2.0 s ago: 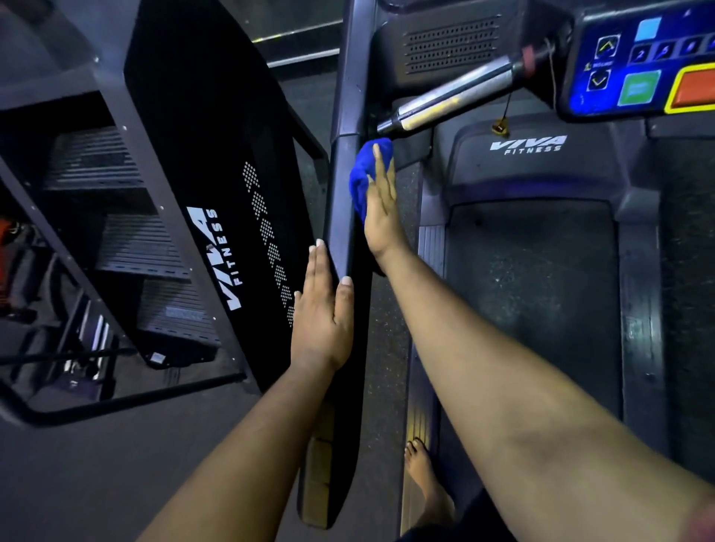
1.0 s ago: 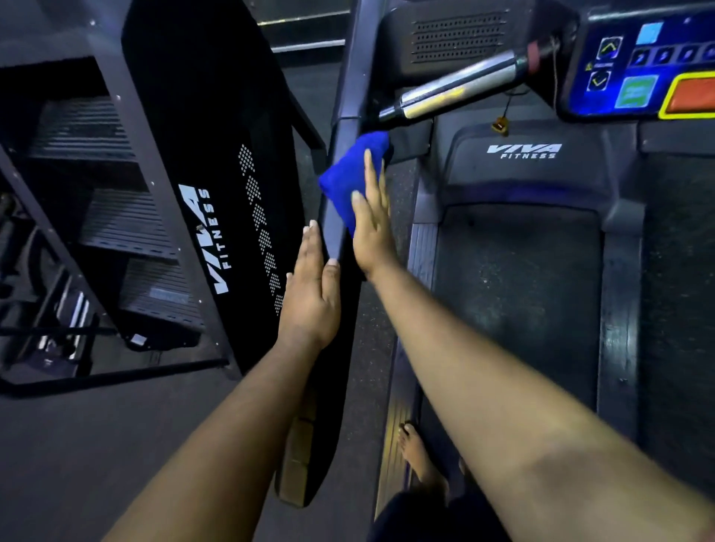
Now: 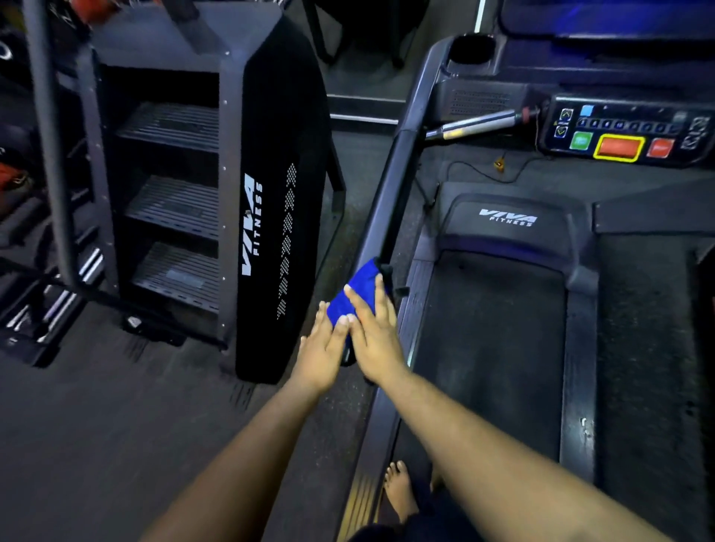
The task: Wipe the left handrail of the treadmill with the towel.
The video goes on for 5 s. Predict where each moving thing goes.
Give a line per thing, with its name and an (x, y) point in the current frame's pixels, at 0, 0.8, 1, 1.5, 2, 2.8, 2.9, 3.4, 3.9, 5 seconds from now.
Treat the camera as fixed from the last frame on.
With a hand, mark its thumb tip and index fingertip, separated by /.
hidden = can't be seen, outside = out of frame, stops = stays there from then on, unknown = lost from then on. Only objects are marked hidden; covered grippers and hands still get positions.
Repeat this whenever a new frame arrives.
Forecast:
blue towel: (357, 296) (433, 248) (458, 193) (447, 123) (419, 117) (450, 132) (446, 138) (450, 139) (471, 128) (491, 113)
left hand: (348, 324)/(334, 305) (410, 203)/(424, 200) (430, 163)/(432, 164) (420, 110)/(416, 108) (395, 127)/(386, 123) (421, 132)/(417, 112) (421, 135)/(417, 112) (423, 137)/(418, 112) (423, 137)/(418, 111) (481, 99)/(462, 102)
right hand: (351, 320)/(346, 292) (445, 216)/(454, 197) (465, 176)/(481, 154) (462, 100)/(481, 73) (401, 110)/(402, 96) (434, 144)/(445, 129) (426, 136)/(441, 126) (437, 139)/(454, 126) (459, 143)/(476, 124) (497, 138)/(495, 111)

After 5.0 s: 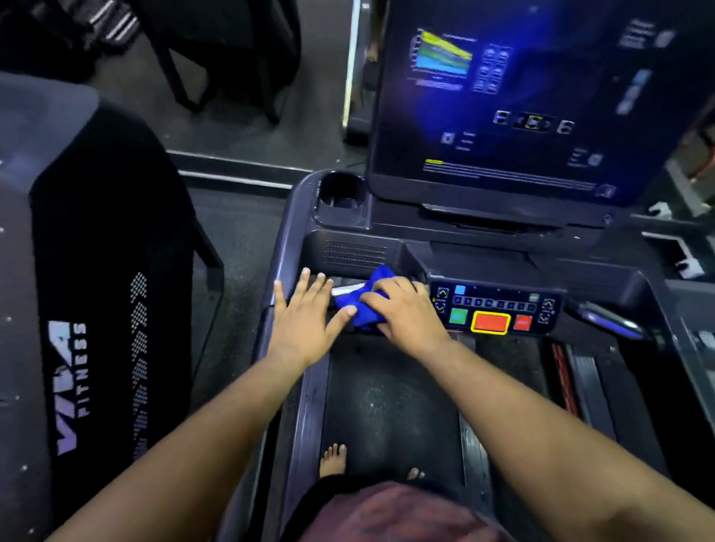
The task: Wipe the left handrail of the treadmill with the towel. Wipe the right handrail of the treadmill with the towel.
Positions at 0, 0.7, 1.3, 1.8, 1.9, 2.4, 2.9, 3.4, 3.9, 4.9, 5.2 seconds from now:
blue towel: (369, 298) (594, 356) (585, 316) (594, 320) (591, 321) (607, 313) (602, 319) (599, 318) (602, 320) (602, 322) (633, 363)
left hand: (355, 305)/(336, 280) (619, 335)/(635, 312) (570, 283)/(567, 265) (576, 282)/(578, 264) (573, 282)/(577, 263) (574, 283)/(578, 264) (577, 283)/(578, 265) (578, 284)/(580, 266) (578, 283)/(579, 267) (594, 292)/(579, 272) (664, 349)/(627, 345)
right hand: (379, 328)/(372, 298) (608, 347)/(610, 331) (578, 293)/(574, 299) (586, 287)/(586, 302) (586, 290)/(584, 304) (603, 305)/(608, 303) (602, 304)/(616, 335) (604, 294)/(597, 309) (584, 284)/(586, 303) (595, 313)/(610, 307) (636, 367)/(652, 351)

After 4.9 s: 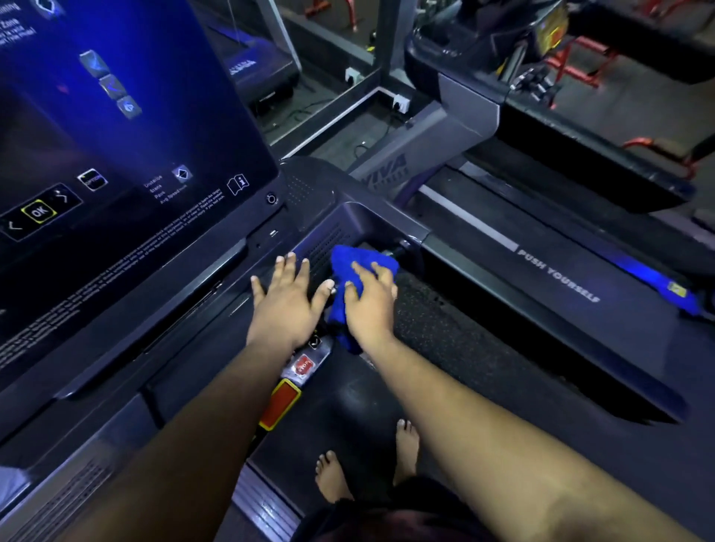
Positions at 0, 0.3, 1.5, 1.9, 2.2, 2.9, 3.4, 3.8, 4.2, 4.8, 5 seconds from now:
blue towel: (360, 285) (398, 324) (623, 377) (609, 376) (552, 333) (465, 273) (467, 275) (451, 273) (473, 281) (467, 277) (515, 315)
left hand: (325, 281)/(304, 261) (400, 308)/(384, 305) (563, 361)/(542, 338) (504, 338)/(494, 297) (457, 312)/(452, 268) (396, 279)/(400, 236) (389, 274)/(398, 234) (403, 284)/(400, 232) (404, 288)/(401, 233) (405, 287)/(404, 236) (407, 293)/(411, 241)
right hand: (348, 285)/(354, 265) (402, 327)/(400, 299) (582, 378)/(589, 334) (577, 368)/(576, 325) (507, 322)/(508, 280) (441, 280)/(430, 242) (452, 304)/(432, 281) (447, 291)/(422, 253) (451, 288)/(436, 247) (454, 304)/(429, 275) (514, 337)/(487, 314)

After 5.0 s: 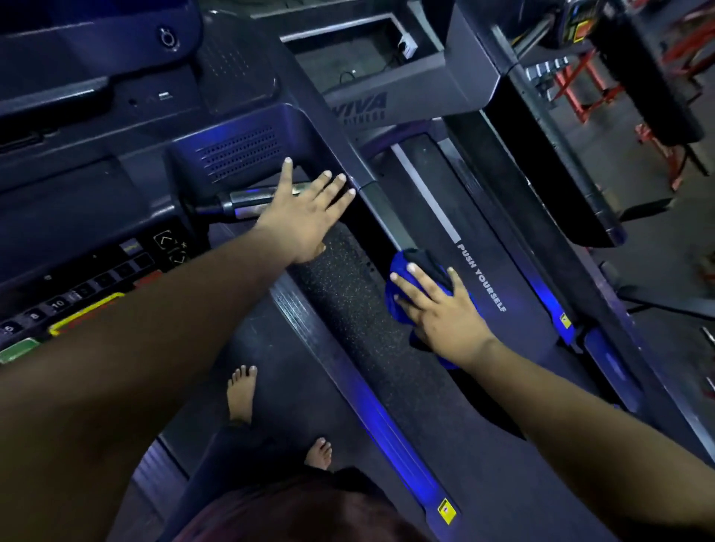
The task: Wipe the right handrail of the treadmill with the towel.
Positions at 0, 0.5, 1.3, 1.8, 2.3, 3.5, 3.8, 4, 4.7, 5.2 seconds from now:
blue towel: (427, 302) (468, 360) (487, 382) (501, 406) (507, 414) (500, 411) (539, 440) (549, 440) (515, 381) (490, 347)
left hand: (325, 242)/(348, 182) (384, 315)/(406, 257) (422, 355)/(440, 302) (444, 378)/(451, 321) (486, 415)/(468, 365) (498, 403)/(479, 401) (560, 443)/(555, 456) (579, 449)/(558, 448) (553, 394)/(512, 378) (538, 379)/(492, 372)
right hand: (418, 323)/(400, 292) (459, 374)/(446, 332) (469, 407)/(461, 370) (487, 401)/(480, 363) (502, 417)/(502, 381) (512, 403)/(502, 375) (538, 419)/(528, 389) (539, 414)/(534, 405) (529, 381)/(507, 346) (505, 352)/(477, 316)

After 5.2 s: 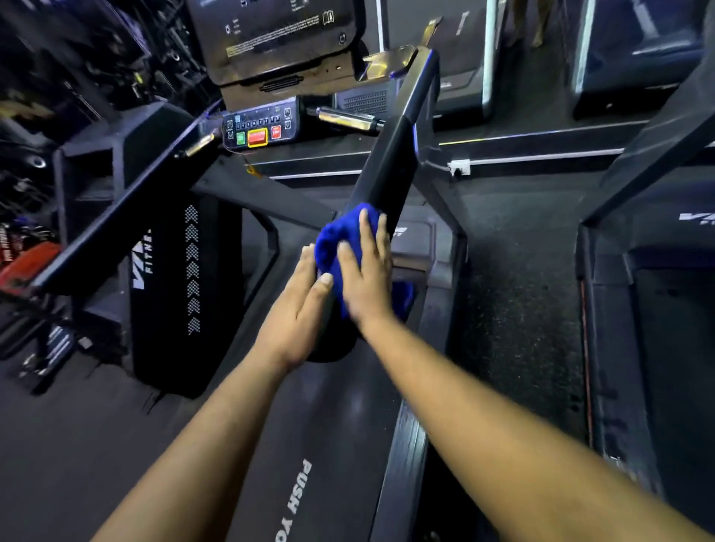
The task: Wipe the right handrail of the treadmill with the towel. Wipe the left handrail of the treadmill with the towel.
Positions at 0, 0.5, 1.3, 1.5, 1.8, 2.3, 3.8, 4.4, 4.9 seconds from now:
blue towel: (355, 259) (362, 283) (383, 171) (381, 192) (404, 144) (406, 185) (316, 317) (369, 406) (566, 411)
left hand: (326, 276)/(314, 247) (334, 279)/(325, 249) (380, 215)/(356, 180) (379, 209)/(358, 178) (380, 209)/(359, 178) (380, 208)/(360, 180) (280, 326)/(267, 295) (331, 379)/(333, 390) (531, 331)/(555, 321)
right hand: (342, 246)/(365, 217) (347, 269)/(372, 244) (379, 153)/(380, 138) (367, 184)/(374, 160) (400, 124)/(408, 114) (405, 164)/(416, 168) (296, 312)/(296, 288) (354, 379)/(338, 349) (592, 381)/(586, 319)

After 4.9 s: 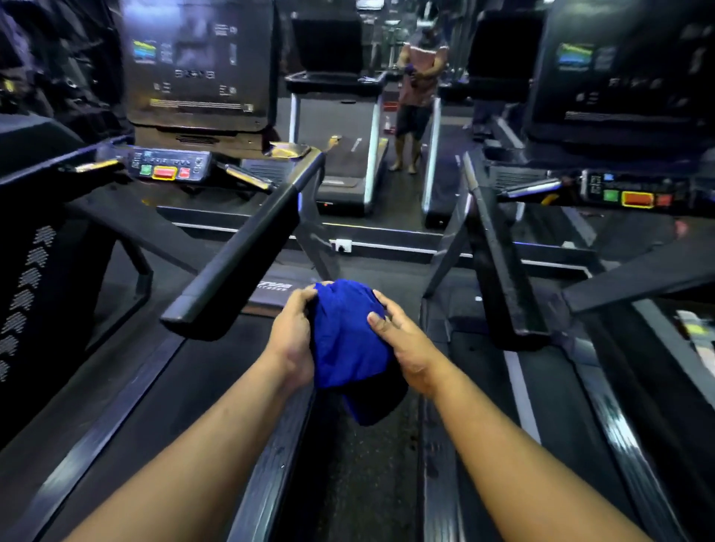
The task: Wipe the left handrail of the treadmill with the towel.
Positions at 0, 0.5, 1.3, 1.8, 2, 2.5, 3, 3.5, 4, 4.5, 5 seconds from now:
blue towel: (352, 344) (474, 313) (519, 306) (514, 303) (504, 309) (493, 263) (480, 243) (493, 249) (490, 237) (474, 203) (471, 191)
left hand: (331, 287)/(349, 292) (476, 275)/(470, 256) (479, 262)/(498, 246) (452, 273)/(477, 240) (456, 264)/(482, 229) (469, 223)/(495, 203) (498, 218)/(529, 222) (500, 220)/(530, 231) (473, 193)/(514, 207) (461, 168)/(507, 169) (463, 165)/(509, 168)
right hand: (363, 322)/(371, 301) (491, 280)/(525, 267) (486, 297)/(507, 258) (476, 310)/(475, 280) (487, 295)/(498, 258) (468, 245)/(488, 217) (469, 237)/(503, 211) (475, 242)/(517, 234) (505, 219)/(531, 233) (487, 189)/(502, 198) (474, 182)/(487, 192)

